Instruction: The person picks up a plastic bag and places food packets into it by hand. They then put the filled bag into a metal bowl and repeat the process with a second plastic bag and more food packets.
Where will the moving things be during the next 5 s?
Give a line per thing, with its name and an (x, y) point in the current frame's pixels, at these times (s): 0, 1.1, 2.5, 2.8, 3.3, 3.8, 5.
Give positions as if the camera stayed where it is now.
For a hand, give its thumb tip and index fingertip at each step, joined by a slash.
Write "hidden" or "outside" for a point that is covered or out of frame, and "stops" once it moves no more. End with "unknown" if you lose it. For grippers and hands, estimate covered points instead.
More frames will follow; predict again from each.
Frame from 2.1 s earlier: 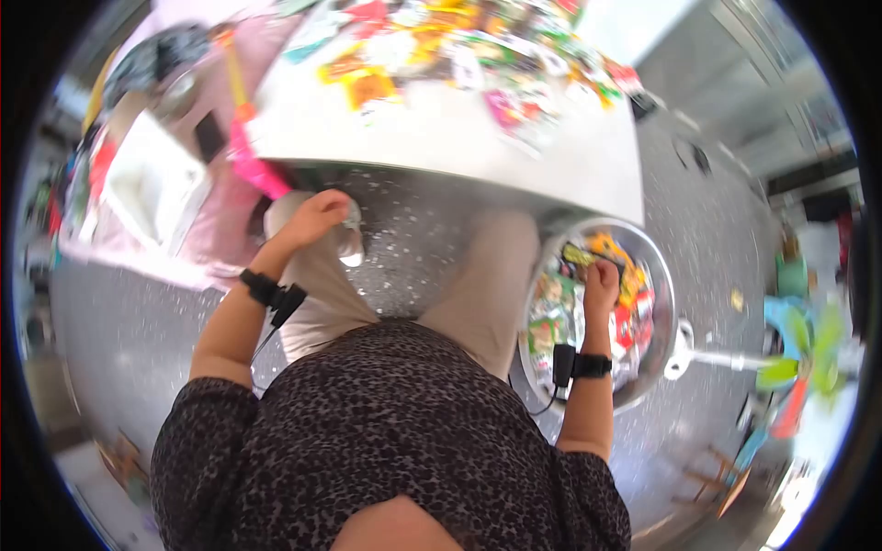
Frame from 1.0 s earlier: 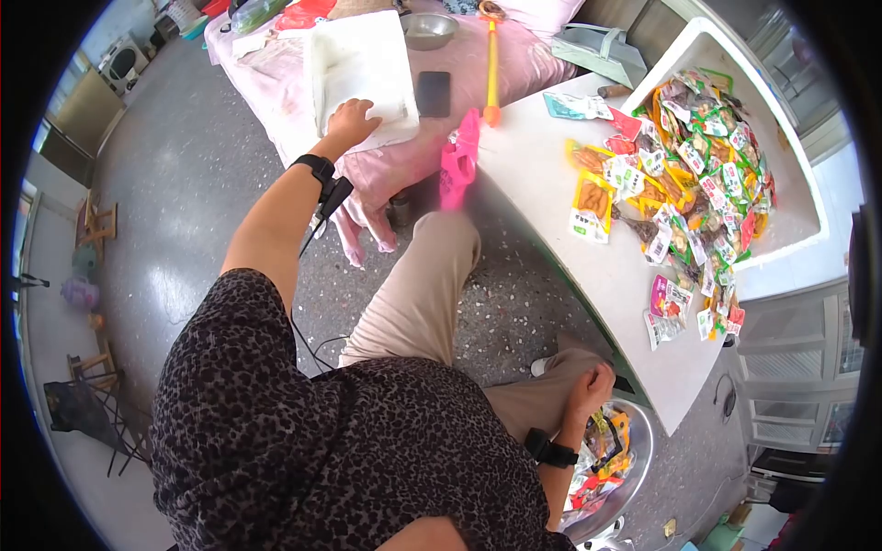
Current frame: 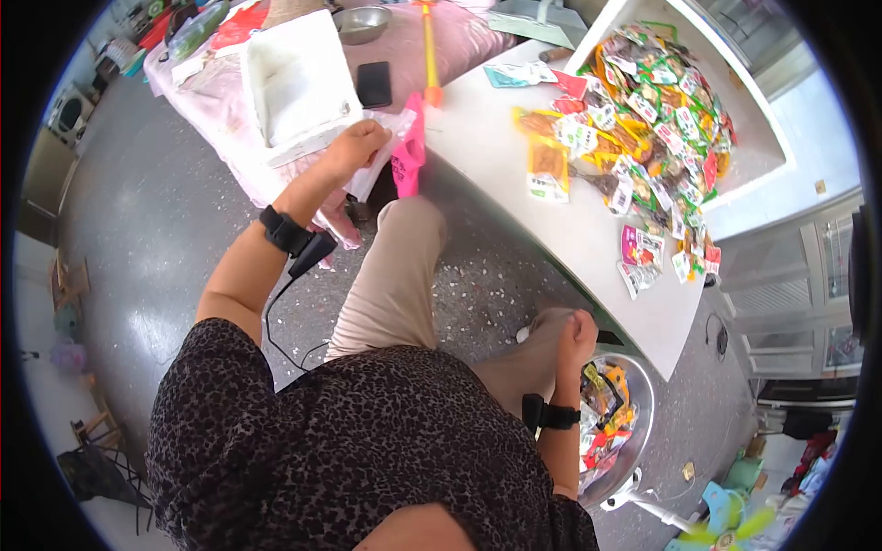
clear plastic zip bag: (380, 149) (480, 246) (478, 161) (486, 167) (496, 169) (506, 178) (526, 190)
yellow and white food packet: (547, 169) (547, 169) (553, 180) (582, 232) (559, 243) (536, 217) (527, 177)
left hand: (391, 132)/(385, 148) (493, 287)/(502, 268) (506, 193)/(502, 192) (519, 197)/(513, 198) (532, 212)/(524, 212) (550, 219)/(549, 219) (525, 139)/(525, 126)
right hand: (573, 321)/(577, 314) (507, 269)/(501, 270) (574, 198)/(586, 189) (611, 243)/(616, 236) (587, 240)/(591, 235) (568, 231)/(578, 227) (573, 239)/(579, 228)

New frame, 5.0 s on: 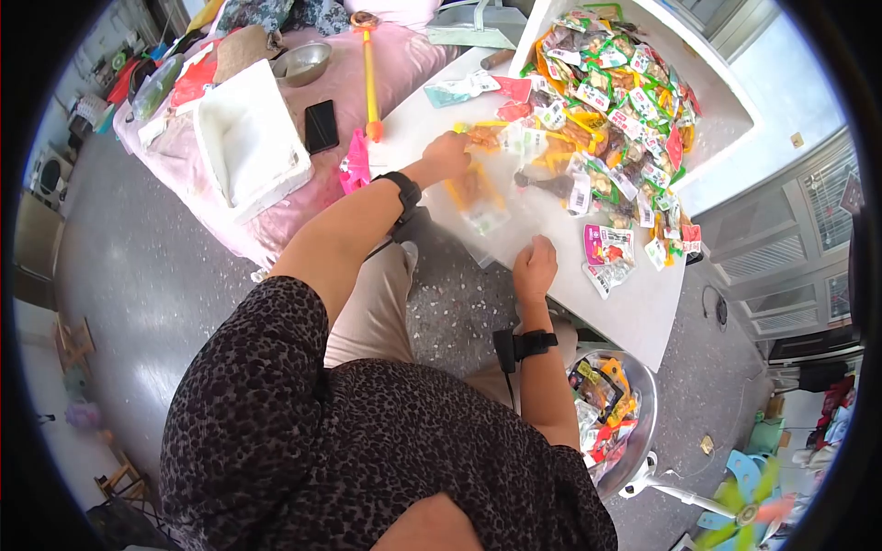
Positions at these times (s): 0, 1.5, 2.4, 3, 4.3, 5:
yellow and white food packet: (475, 196) (473, 195) (475, 200) (462, 200) (465, 215) (465, 215)
yellow and white food packet: (502, 138) (552, 268) (532, 261) (481, 202) stops
yellow and white food packet: (551, 152) (551, 152) (551, 152) (551, 152) (549, 154) (539, 170)
left hand: (467, 158)/(467, 145) (494, 268)/(498, 235) (511, 251)/(508, 249) (508, 255)/(504, 254) (536, 140)/(544, 131) (505, 168)/(508, 161)
right hand: (528, 251)/(534, 239) (569, 285)/(571, 269) (541, 268)/(542, 253) (514, 238)/(507, 228) (546, 250)/(553, 241) (554, 249)/(559, 247)

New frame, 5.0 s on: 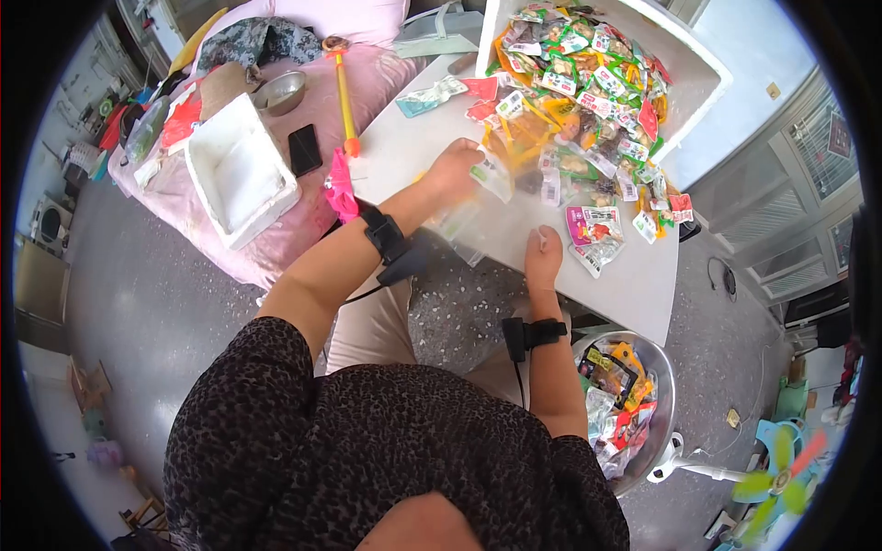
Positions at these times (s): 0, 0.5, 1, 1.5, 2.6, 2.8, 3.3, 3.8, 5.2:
clear plastic zip bag: (458, 223) (458, 223) (446, 204) (444, 207) (445, 209) (449, 212) (446, 209) (443, 213) (459, 253)
yellow and white food packet: (445, 216) (445, 216) (427, 196) (427, 200) (423, 203) (425, 209) (423, 208) (419, 212) hidden
yellow and white food packet: (507, 158) (528, 261) (544, 284) (506, 272) (478, 232) (467, 213) (462, 207) (457, 209) hidden
left hand: (476, 162)/(477, 155) (497, 274)/(497, 266) (469, 247)/(464, 218) (476, 257)/(475, 223) (468, 250)/(474, 234) (475, 257)/(473, 251) (470, 258)/(469, 254) (468, 264)/(472, 251) (425, 212)/(442, 223)
right hand: (535, 234)/(540, 231) (535, 277)/(537, 261) (550, 301)/(551, 286) (519, 279)/(516, 268) (486, 252)/(486, 234) (488, 232)/(486, 216) (480, 229)/(481, 226) (488, 240)/(486, 235) (519, 264)/(525, 262)

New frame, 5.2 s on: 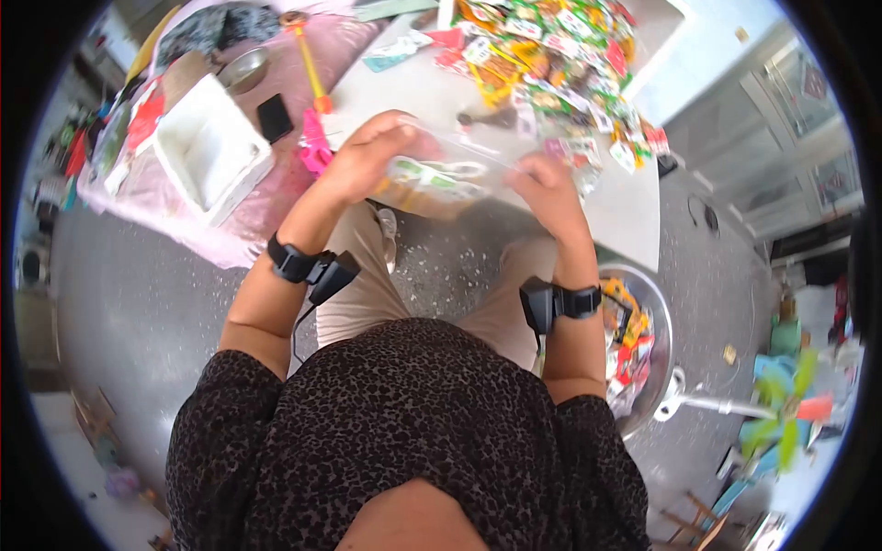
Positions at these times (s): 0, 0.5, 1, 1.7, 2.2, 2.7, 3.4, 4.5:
clear plastic zip bag: (448, 168) (464, 259) (620, 305) (620, 416) (615, 409) hidden hidden hidden
left hand: (410, 129)/(428, 140) (439, 218)/(449, 223) (388, 212)/(393, 203) (391, 211)/(392, 200) (389, 212)/(390, 200) (350, 202)/(348, 184) (224, 170)/(222, 172) (419, 214)/(411, 204)
right hand: (508, 177)/(514, 176) (496, 265)/(497, 263) (637, 325)/(637, 326) (640, 425)/(639, 426) (590, 409)/(589, 410) (546, 251)/(554, 242) (519, 243)/(523, 235) (427, 200)/(424, 201)

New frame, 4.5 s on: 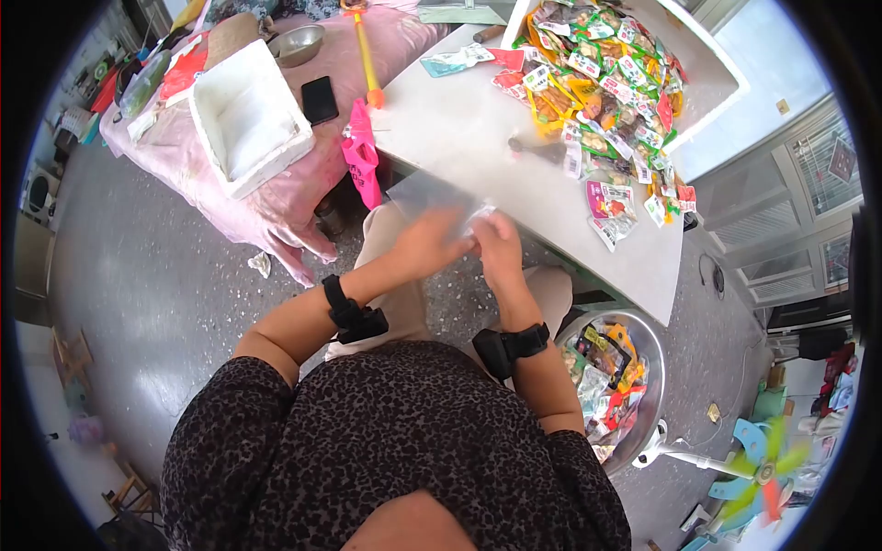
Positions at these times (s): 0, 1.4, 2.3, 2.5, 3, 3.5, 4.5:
clear plastic zip bag: (438, 207) (455, 225) (452, 138) (453, 136) (453, 143) (462, 155) (478, 164)
clear packet of dark meat with red label: (547, 152) (547, 152) (547, 152) (553, 152) (584, 171) (541, 210) (513, 188)
left hand: (468, 235)/(460, 222) (462, 248)/(466, 239) (468, 184)/(467, 183) (468, 186)/(468, 183) (469, 188)/(469, 183) (489, 191)/(484, 191) (517, 199)/(516, 195)
right hand: (475, 222)/(472, 222) (497, 232)/(494, 219) (525, 141)/(537, 138) (509, 148)/(523, 143) (591, 177)/(593, 175) (588, 227)/(582, 220) (555, 203)/(551, 199)

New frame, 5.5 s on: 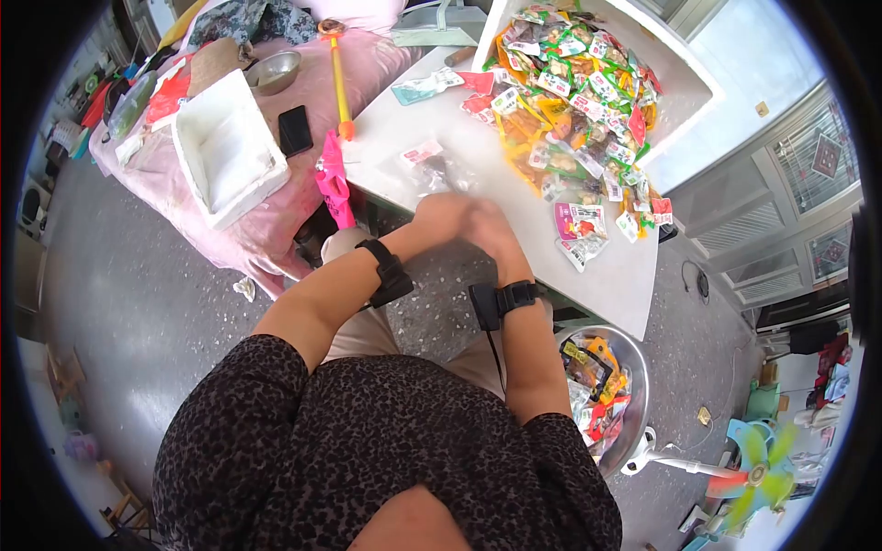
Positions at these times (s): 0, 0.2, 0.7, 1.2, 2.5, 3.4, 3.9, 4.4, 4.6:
clear packet of dark meat with red label: hidden hidden hidden (577, 157) (536, 192) (519, 258) (510, 232) (472, 219) (457, 215)
left hand: (464, 215)/(465, 207) (456, 215)/(458, 208) (460, 213)/(459, 210) (458, 214)/(456, 211) (467, 214)/(467, 198) (475, 226)/(471, 210) (452, 218)/(455, 209) (460, 228)/(459, 221) (453, 229)/(453, 223)
right hand: (467, 216)/(460, 202) (513, 197)/(512, 193) (560, 183)/(563, 179) (589, 177)/(598, 170) (544, 191)/(543, 183) (546, 278)/(542, 273) (524, 257)/(526, 253) (489, 236)/(483, 233) (491, 223)/(490, 225)

